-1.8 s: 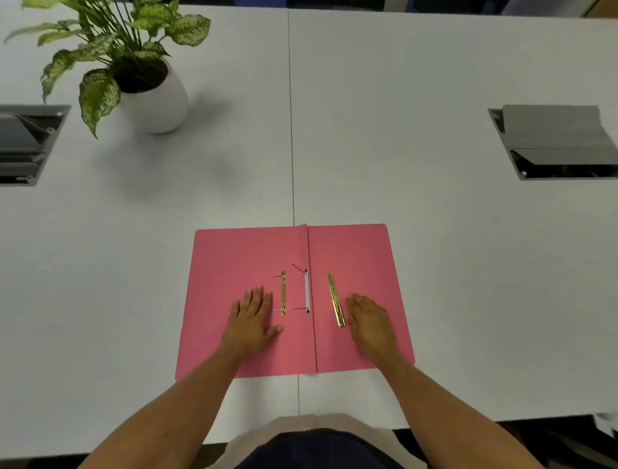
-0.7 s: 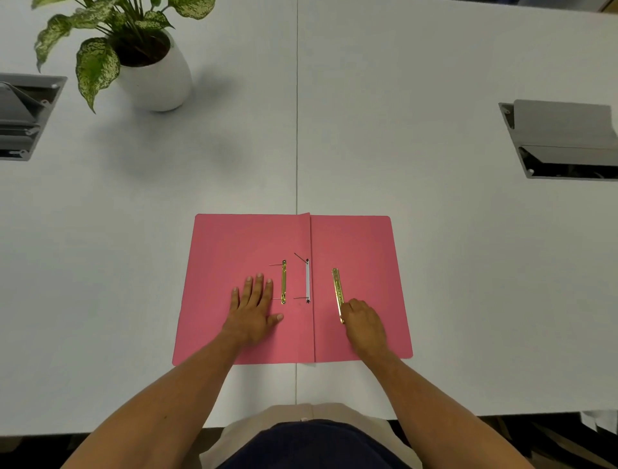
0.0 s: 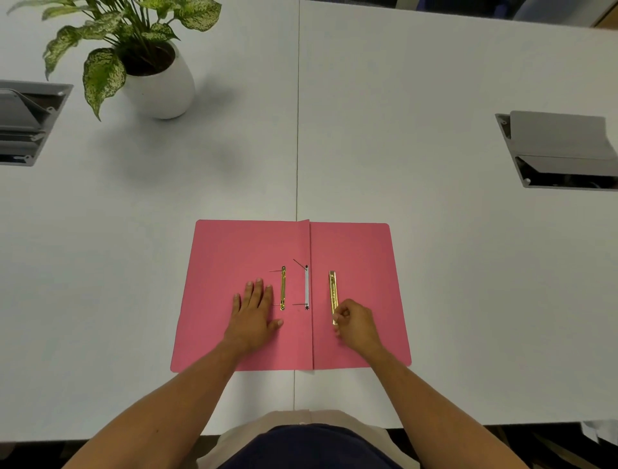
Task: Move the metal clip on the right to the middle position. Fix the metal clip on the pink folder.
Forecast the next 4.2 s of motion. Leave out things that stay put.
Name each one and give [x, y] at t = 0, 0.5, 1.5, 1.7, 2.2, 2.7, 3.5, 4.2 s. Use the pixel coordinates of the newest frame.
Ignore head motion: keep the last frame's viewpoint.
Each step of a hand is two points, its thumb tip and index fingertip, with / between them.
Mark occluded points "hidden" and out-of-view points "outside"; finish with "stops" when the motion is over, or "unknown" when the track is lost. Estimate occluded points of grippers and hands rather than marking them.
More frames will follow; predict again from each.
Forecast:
gold metal clip bar: [334, 298] [308, 283] [292, 280] [293, 279] [297, 278] [298, 280] stops
left hand: [281, 317]/[267, 283] [288, 305]/[287, 294] [293, 281]/[293, 291] [293, 279]/[293, 288] [298, 278]/[299, 286] [299, 279]/[302, 285] [300, 284]/[304, 288] [293, 305]/[298, 298]
right hand: [343, 320]/[336, 319] [305, 305]/[311, 298] [313, 279]/[302, 260] [307, 276]/[292, 264] [309, 274]/[298, 262] [311, 273]/[301, 262] [299, 299]/[301, 285] [305, 294]/[304, 290]

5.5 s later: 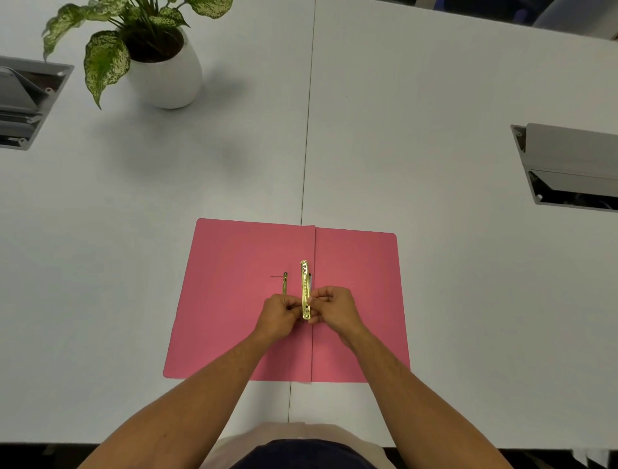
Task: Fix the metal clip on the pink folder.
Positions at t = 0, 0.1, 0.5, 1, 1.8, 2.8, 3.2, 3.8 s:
left hand: [300, 310]/[311, 312] [302, 310]/[311, 316] [305, 311]/[309, 317] [303, 310]/[308, 314] [308, 313]/[310, 315] [306, 313]/[309, 291] [308, 309]/[310, 284] [301, 305]/[312, 285]
right hand: [310, 302]/[309, 301] [311, 302]/[309, 300] [312, 302]/[310, 300] [311, 302]/[309, 301] [312, 303]/[311, 301] [315, 312]/[315, 310] [312, 310]/[316, 310] [316, 279]/[310, 276]

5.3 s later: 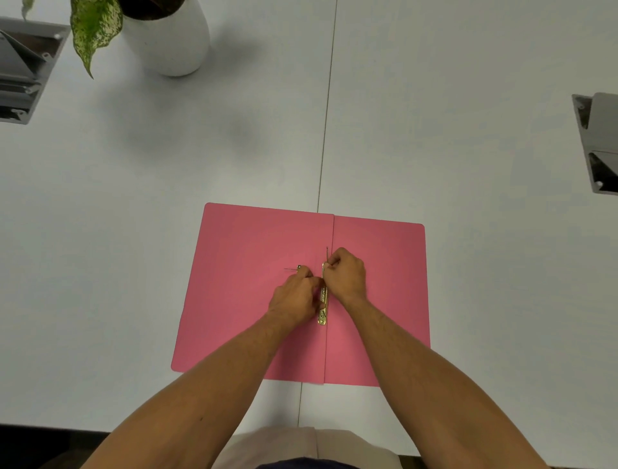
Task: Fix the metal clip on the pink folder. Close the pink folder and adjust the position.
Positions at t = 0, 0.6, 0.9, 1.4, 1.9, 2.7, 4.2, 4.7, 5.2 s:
gold metal clip bar: [323, 294] [324, 294] [325, 298] [324, 303] [324, 305] [321, 314] [339, 305] stops
pink folder: [310, 294] [310, 294] [310, 294] [310, 294] [310, 294] [310, 294] [310, 294] [310, 294] [335, 282]
left hand: [316, 302]/[320, 291] [320, 301]/[326, 282] [318, 299]/[324, 278] [322, 303]/[324, 279] [322, 302]/[324, 280] [319, 299]/[323, 281] [252, 293]/[230, 277] [244, 289]/[194, 286] [248, 249]/[246, 253]
right hand: [330, 269]/[327, 266] [334, 280]/[328, 271] [322, 306]/[325, 309] [326, 323]/[322, 321] [325, 324]/[325, 317] [325, 326]/[324, 323] [329, 321]/[331, 308] [337, 318]/[338, 294] [353, 311]/[346, 284]

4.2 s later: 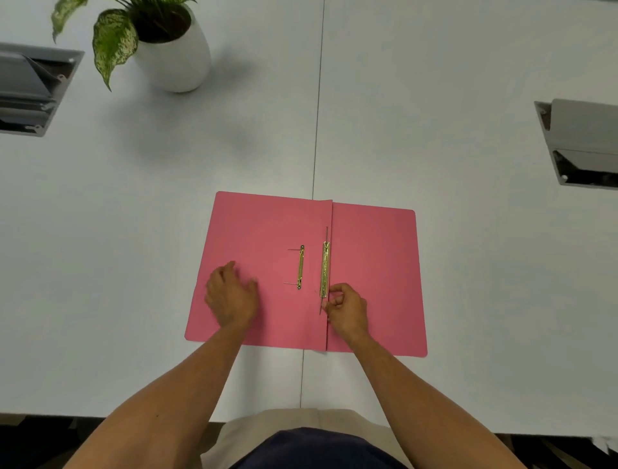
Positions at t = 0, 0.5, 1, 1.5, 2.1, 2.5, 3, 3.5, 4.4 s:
pink folder: [312, 273] [312, 273] [330, 260] [337, 253] [359, 265] [350, 271] [318, 243] [265, 186] [257, 164]
left hand: [254, 281]/[233, 267] [247, 278]/[200, 277] [251, 236]/[249, 241] [308, 196]/[324, 226] [314, 269]/[294, 262] [309, 282]/[304, 271] [270, 252]/[270, 240] [223, 198]/[211, 182] [217, 181]/[205, 173]
right hand: [326, 304]/[328, 292] [334, 302]/[333, 280] [348, 294]/[341, 270] [319, 288]/[304, 271] [411, 262]/[393, 267] [375, 292]/[400, 279] [349, 265]/[357, 254] [299, 204]/[315, 192] [291, 178]/[310, 173]

